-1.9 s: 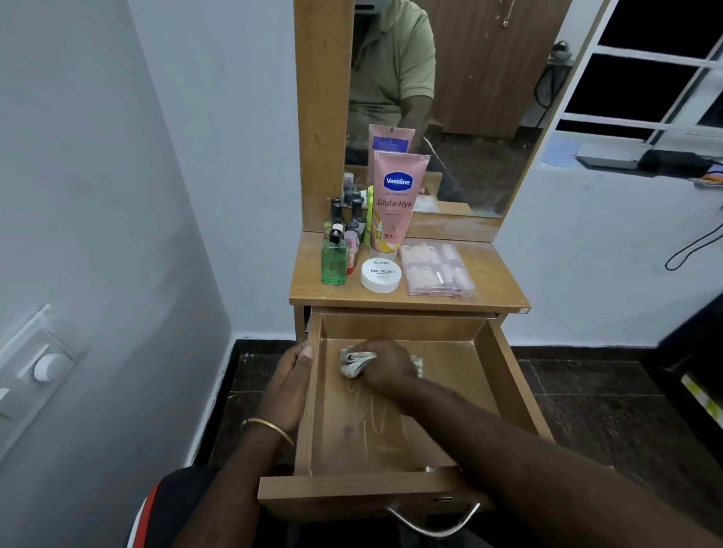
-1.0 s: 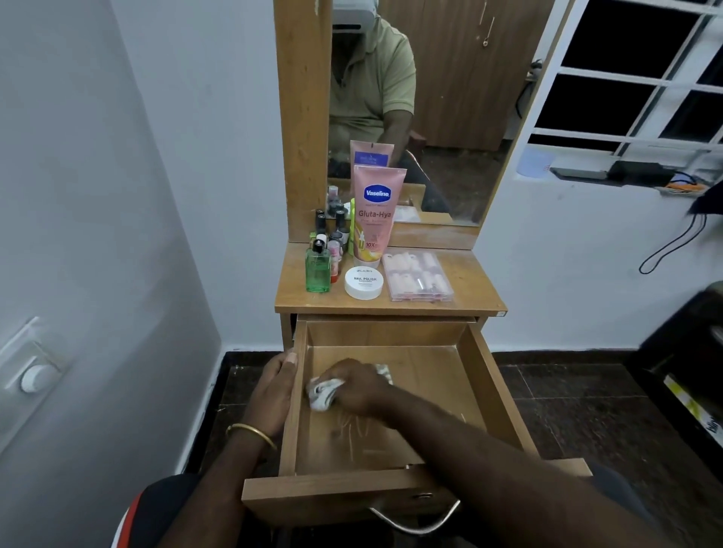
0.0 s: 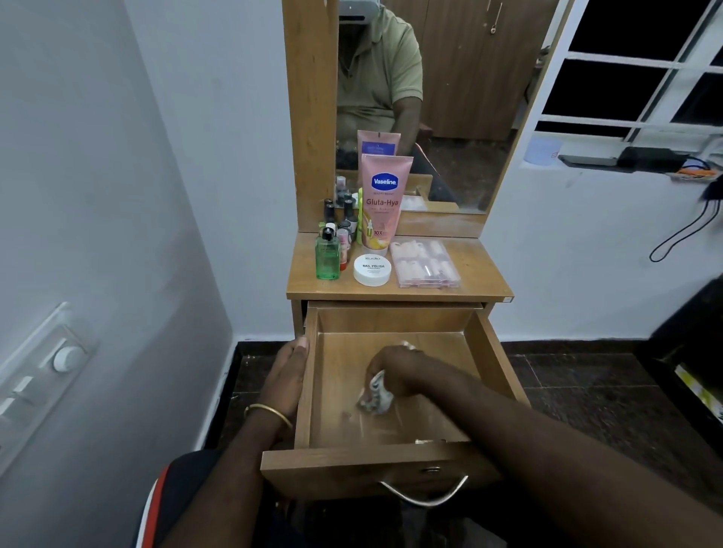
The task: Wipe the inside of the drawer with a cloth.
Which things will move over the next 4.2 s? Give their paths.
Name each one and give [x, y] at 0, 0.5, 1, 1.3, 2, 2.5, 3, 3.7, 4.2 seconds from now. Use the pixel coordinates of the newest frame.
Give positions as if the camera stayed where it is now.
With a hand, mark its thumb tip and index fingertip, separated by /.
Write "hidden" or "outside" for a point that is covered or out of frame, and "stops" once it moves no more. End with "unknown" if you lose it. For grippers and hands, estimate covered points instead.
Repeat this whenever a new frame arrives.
striped white and grey cloth: [377, 394] [360, 365] [425, 362] [350, 374] [367, 393] [439, 395] [334, 424] [431, 371] [461, 418]
right hand: [386, 390]/[370, 386] [352, 373]/[357, 365] [421, 370]/[423, 364] [347, 388]/[352, 362] [363, 402]/[366, 372] [445, 397]/[436, 382] [339, 435]/[339, 432] [443, 370]/[430, 358] [477, 423]/[454, 414]

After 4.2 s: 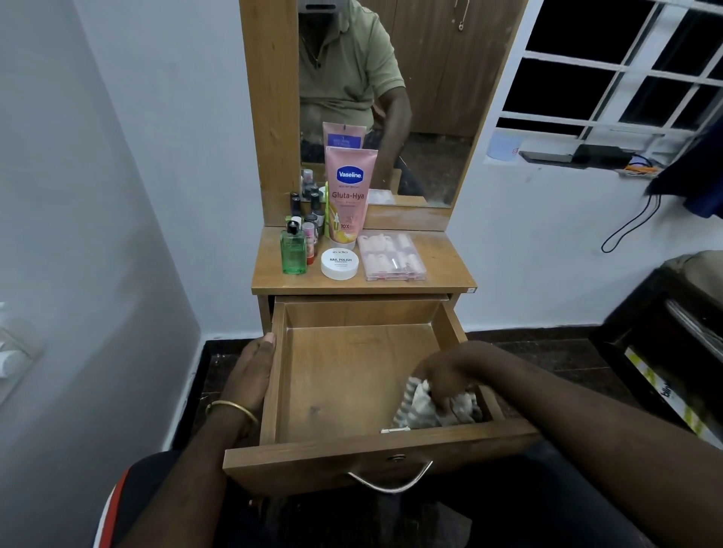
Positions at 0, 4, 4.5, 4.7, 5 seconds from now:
striped white and grey cloth: [427, 406] [350, 334] [299, 397] [307, 431] [391, 419]
right hand: [442, 409]/[421, 401] [362, 338]/[352, 331] [303, 399]/[290, 377] [321, 429]/[317, 430] [414, 422]/[391, 421]

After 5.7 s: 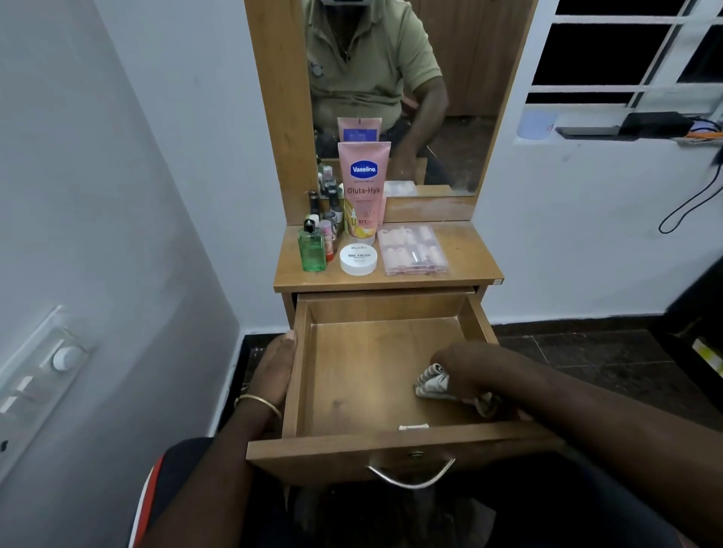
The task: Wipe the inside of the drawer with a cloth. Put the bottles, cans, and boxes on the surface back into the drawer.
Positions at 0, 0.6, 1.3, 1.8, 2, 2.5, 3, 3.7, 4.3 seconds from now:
striped white and grey cloth: [438, 384] [429, 408] [398, 434] [543, 360] [511, 300] [465, 234] [463, 240] stops
clear plastic box with pink contents: [412, 250] [412, 250] [412, 250] [412, 250] [412, 250] [412, 250] [412, 250] [415, 253] [438, 362]
left hand: [295, 327]/[313, 346] [296, 326]/[311, 341] [290, 326]/[309, 343] [295, 327]/[317, 352] [297, 328]/[313, 351] [294, 323]/[301, 319] [291, 329]/[289, 319] [282, 317]/[278, 303] [399, 349]/[401, 342]
right hand: [434, 389]/[437, 375] [434, 406]/[426, 406] [401, 441]/[374, 424] [540, 343]/[526, 338] [515, 271]/[498, 267] [465, 201]/[458, 203] [419, 255]/[406, 200] [407, 285]/[388, 213] [403, 382]/[437, 295]

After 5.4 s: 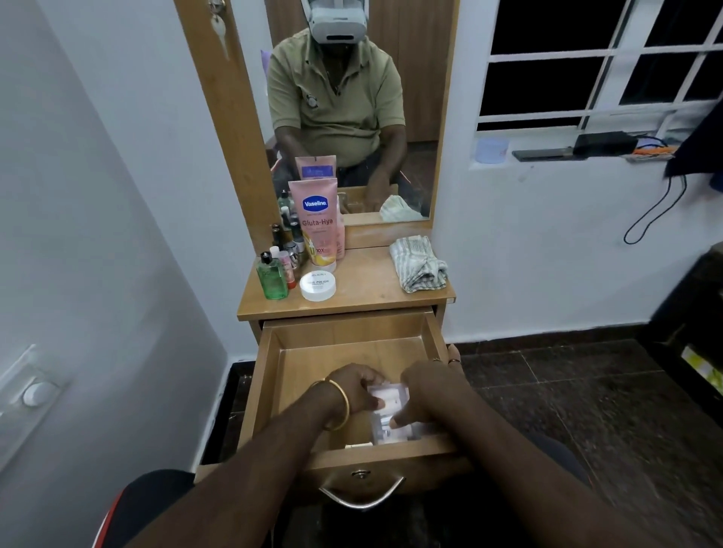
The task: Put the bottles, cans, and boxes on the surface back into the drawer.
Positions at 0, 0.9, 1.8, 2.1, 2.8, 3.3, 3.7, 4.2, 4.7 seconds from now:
clear plastic box with pink contents: [398, 414] [383, 413] stops
round white nail polish remover jar: [317, 285] [319, 285] [392, 409] stops
pink Vaseline lotion tube: [317, 224] [317, 224] [317, 224] [317, 224] [330, 237] [368, 330] [369, 346] stops
left hand: [381, 411]/[384, 393] [322, 329]/[313, 314] [325, 338]/[319, 326] [323, 333]/[317, 321] [305, 317]/[311, 313] [314, 336]/[320, 343] [327, 352]/[332, 341] [340, 360]/[338, 340] [339, 358]/[328, 334]
right hand: [391, 421]/[406, 390] [297, 297]/[326, 270] [375, 437]/[386, 387] [325, 262]/[337, 221] [341, 205]/[344, 204] [410, 320]/[418, 313] [393, 359]/[402, 342] [392, 354]/[397, 356] [362, 307]/[373, 305]

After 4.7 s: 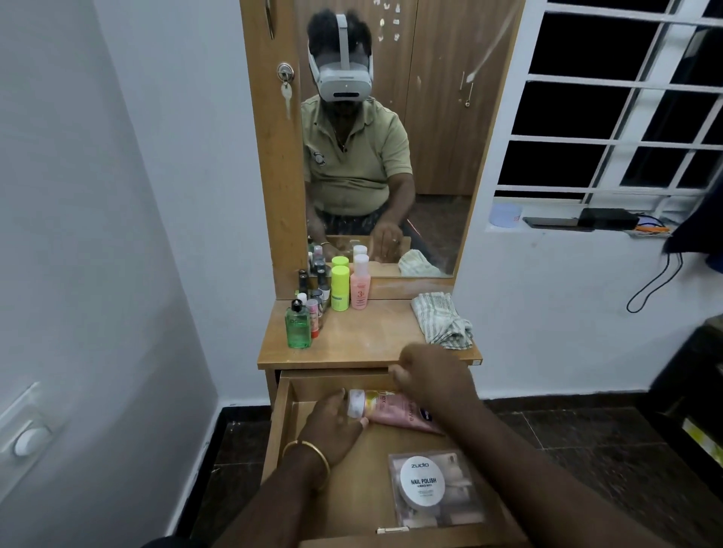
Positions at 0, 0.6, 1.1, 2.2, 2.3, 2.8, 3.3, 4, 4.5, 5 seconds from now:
small pink bottle with pale cap: [360, 284] [349, 282] [385, 352] [409, 438] [409, 438] [410, 441] [421, 440] stops
neon yellow bottle: [340, 288] [340, 288] [340, 288] [340, 288] [340, 288] [340, 288] [340, 288] [337, 288] [352, 303] [378, 451]
left hand: [363, 417]/[350, 389] [361, 407]/[343, 376] [349, 377]/[354, 375] [377, 401]/[390, 431] [378, 404]/[393, 432] [379, 407]/[395, 437] [345, 374]/[367, 385] [306, 362]/[328, 363] [311, 362]/[334, 367] [370, 405]/[367, 432]
right hand: [392, 365]/[402, 363] [360, 276]/[366, 271] [398, 330]/[406, 323] [434, 428]/[432, 419] [435, 427]/[433, 420] [428, 444]/[423, 431] [371, 360]/[368, 348] [339, 294]/[345, 277] [350, 296]/[362, 276] [375, 427]/[377, 425]

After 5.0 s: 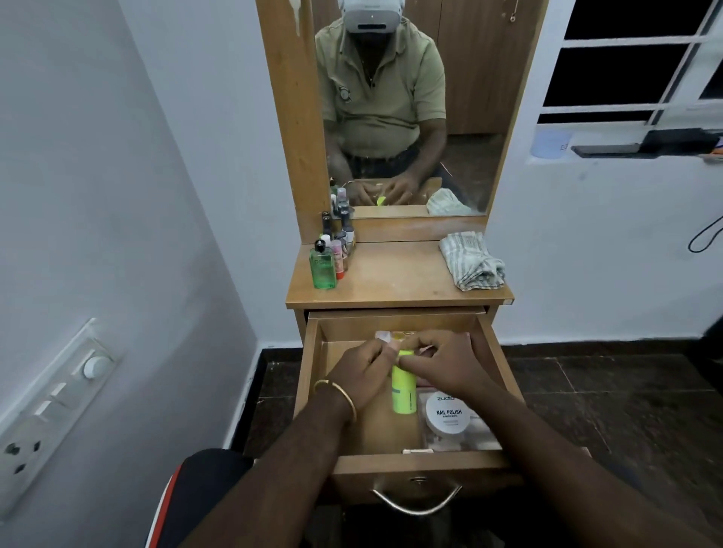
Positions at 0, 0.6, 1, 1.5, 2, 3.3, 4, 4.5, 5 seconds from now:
neon yellow bottle: [403, 383] [409, 424] stops
green bottle with black cap: [322, 267] [322, 267] [322, 267] [322, 267] [322, 267] [379, 411] [382, 428] stops
left hand: [395, 341]/[392, 366] [405, 375]/[397, 401] [408, 384]/[397, 415] [395, 360]/[387, 396] [340, 332]/[336, 350] [365, 397]/[369, 386] [366, 422]/[375, 410] [366, 365]/[364, 353] [362, 356]/[361, 343]
right hand: [401, 361]/[402, 360] [399, 393]/[411, 396] [402, 404]/[410, 408] [401, 396]/[409, 394] [313, 265]/[318, 224] [376, 402]/[377, 376] [379, 410]/[381, 405] [344, 272]/[346, 238] [337, 264]/[338, 254]

